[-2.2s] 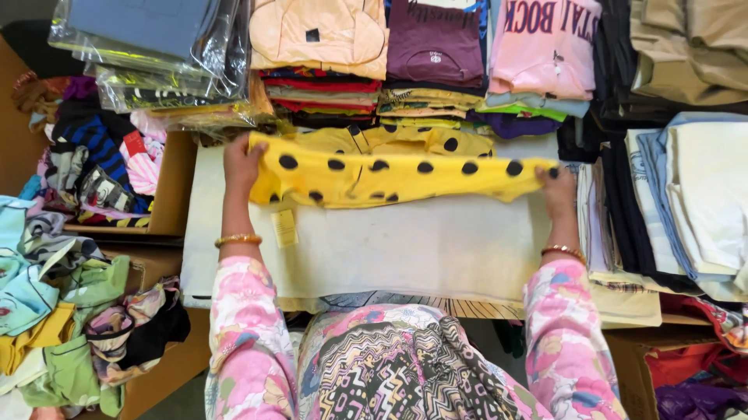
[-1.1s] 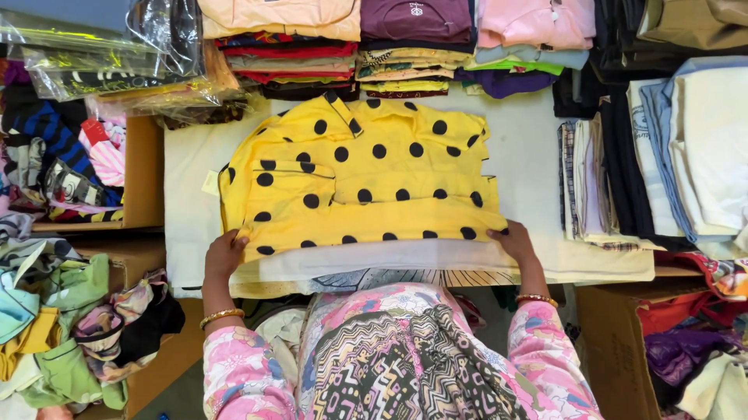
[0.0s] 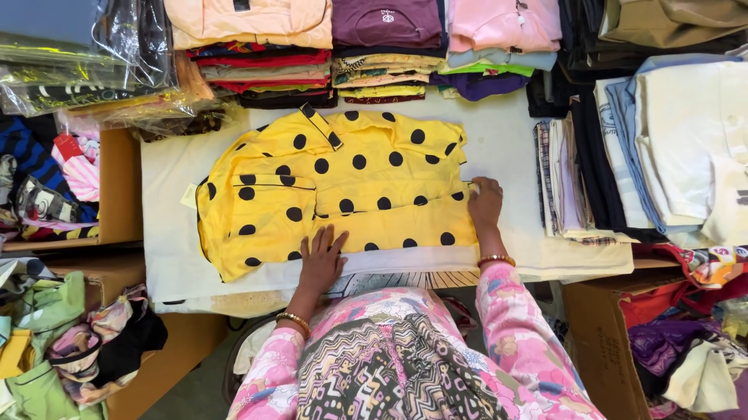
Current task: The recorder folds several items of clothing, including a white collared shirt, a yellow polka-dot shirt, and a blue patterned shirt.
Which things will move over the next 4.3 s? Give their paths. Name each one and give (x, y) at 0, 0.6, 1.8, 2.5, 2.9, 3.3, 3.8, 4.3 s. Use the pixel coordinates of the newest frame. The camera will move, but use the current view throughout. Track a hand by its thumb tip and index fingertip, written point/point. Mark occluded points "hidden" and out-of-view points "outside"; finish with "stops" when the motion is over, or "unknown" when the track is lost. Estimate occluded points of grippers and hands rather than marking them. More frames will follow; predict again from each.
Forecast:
left hand: (344, 259)/(345, 233) (346, 260)/(347, 234) (347, 261)/(346, 234) (345, 262)/(345, 235) (249, 260)/(218, 260) (229, 256)/(201, 268) (212, 261)/(186, 247) (233, 244)/(201, 234)
right hand: (472, 192)/(474, 179) (474, 170)/(476, 161) (462, 188)/(475, 181) (472, 179)/(485, 176) (466, 216)/(484, 214) (467, 219)/(480, 218) (474, 236)/(488, 224) (469, 233)/(481, 213)

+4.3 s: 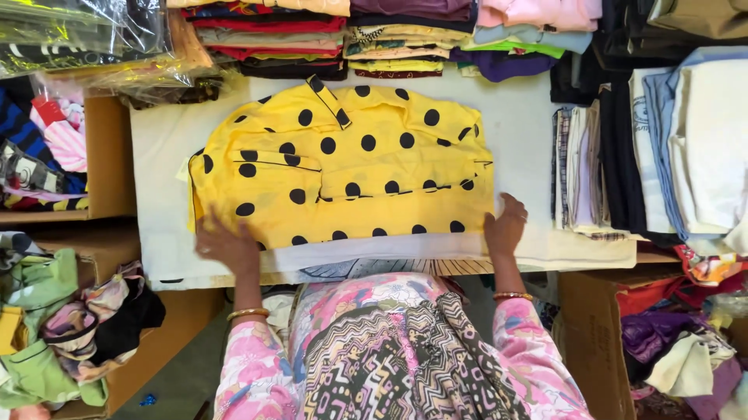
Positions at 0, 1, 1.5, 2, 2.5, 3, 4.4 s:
yellow polka-dot shirt: (341, 167) (354, 165) (352, 156) (354, 167) (355, 183) (352, 191) (354, 162)
left hand: (244, 217)/(211, 205) (288, 157)/(281, 137) (278, 80)/(280, 73) (269, 136)/(268, 131) (273, 194)/(275, 193) (237, 190)/(216, 163) (232, 130)/(229, 118)
right hand: (487, 216)/(503, 196) (426, 172)/(431, 148) (431, 115)/(445, 92) (478, 111)/(472, 107) (489, 185)/(479, 170) (487, 198)/(484, 172) (478, 131)/(485, 118)

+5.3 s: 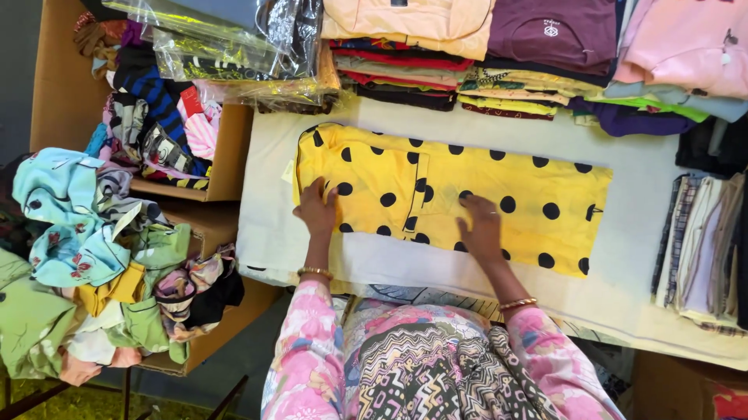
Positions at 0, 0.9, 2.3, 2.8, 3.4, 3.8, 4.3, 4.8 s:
yellow polka-dot shirt: (446, 198) (450, 192) (447, 194) (425, 194) (425, 194) (426, 195) (425, 189) (400, 192)
left hand: (335, 189)/(322, 180) (422, 206)/(421, 182) (550, 211)/(555, 200) (484, 191)/(506, 186) (508, 213)/(506, 185) (505, 204)/(502, 181) (526, 208)/(527, 194) (440, 212)/(430, 194)
right hand: (458, 220)/(461, 200) (543, 234)/(559, 224) (572, 216)/(620, 196) (523, 220)/(534, 193) (531, 205)/(532, 199) (527, 220)/(528, 211) (533, 214)/(547, 206) (473, 196)/(468, 181)

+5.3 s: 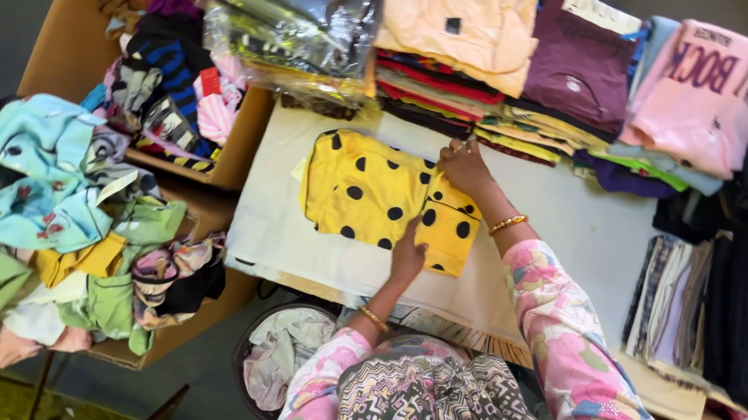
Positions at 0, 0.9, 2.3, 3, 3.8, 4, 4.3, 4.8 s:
yellow polka-dot shirt: (388, 201) (363, 190) (499, 232) (496, 226) (492, 227) (493, 225) (492, 229) (501, 227)
left hand: (425, 245)/(417, 215) (320, 209)/(301, 196) (467, 179)/(472, 172) (464, 179)/(463, 163) (441, 215)/(444, 204) (441, 206)/(444, 201) (459, 211)/(449, 206) (451, 231)/(443, 221)
right hand: (446, 179)/(444, 174) (357, 143)/(342, 134) (560, 228)/(566, 221) (550, 220)/(566, 208) (521, 258)/(520, 248) (534, 253)/(533, 248) (528, 252)/(526, 248) (517, 266)/(531, 259)

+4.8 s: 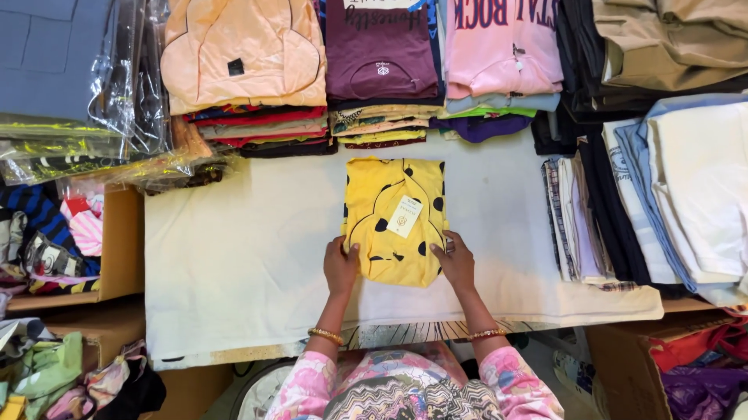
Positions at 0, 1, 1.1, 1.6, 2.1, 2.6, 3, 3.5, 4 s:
yellow polka-dot shirt: (395, 220) (392, 215) (392, 217) (392, 215) (392, 215) (393, 212) (396, 213) (402, 209) (387, 246)
left hand: (355, 245)/(345, 239) (365, 270)/(366, 267) (363, 268)/(365, 266) (357, 261)/(359, 249) (382, 223)/(377, 196) (345, 184)/(344, 171) (358, 220)/(339, 209) (369, 231)/(362, 215) (347, 245)/(353, 220)
right hand: (432, 247)/(444, 234) (440, 265)/(441, 261) (439, 267)/(441, 264) (452, 258)/(449, 242) (405, 225)/(412, 197) (434, 193)/(448, 172) (432, 224)/(443, 213) (439, 235)/(437, 216) (430, 238)/(415, 220)

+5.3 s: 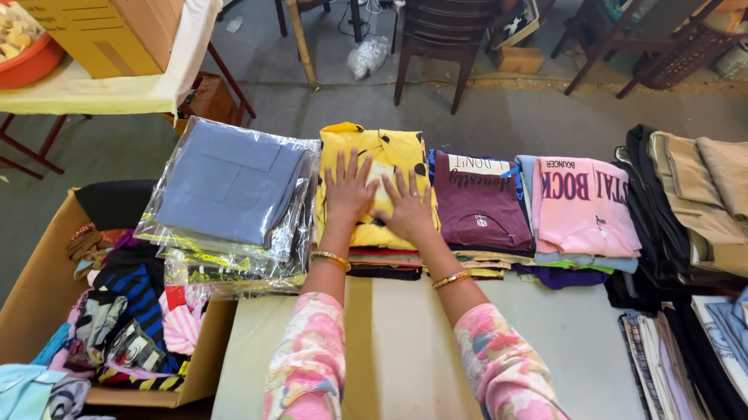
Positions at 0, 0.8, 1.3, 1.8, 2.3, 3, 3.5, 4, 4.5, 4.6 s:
yellow polka-dot shirt: (374, 187) (379, 168) stops
light blue floral shirt: (26, 392) (26, 392) outside outside outside (479, 351) (461, 341) (478, 342) (460, 351) (454, 351)
left hand: (377, 180)/(368, 154) (327, 281)/(320, 261) outside outside outside (387, 374)/(381, 345) (452, 340)/(449, 300) (387, 304)/(391, 289) (321, 311)/(322, 298) (311, 312)/(316, 296)
right hand: (371, 210)/(384, 173) (430, 297)/(436, 280) (468, 377)/(473, 354) (465, 383)/(465, 360) (529, 379)/(542, 360) (525, 386)/(532, 364) (488, 394)/(492, 380) (519, 355)/(518, 327) (494, 361)/(488, 333) (493, 358)/(488, 333)

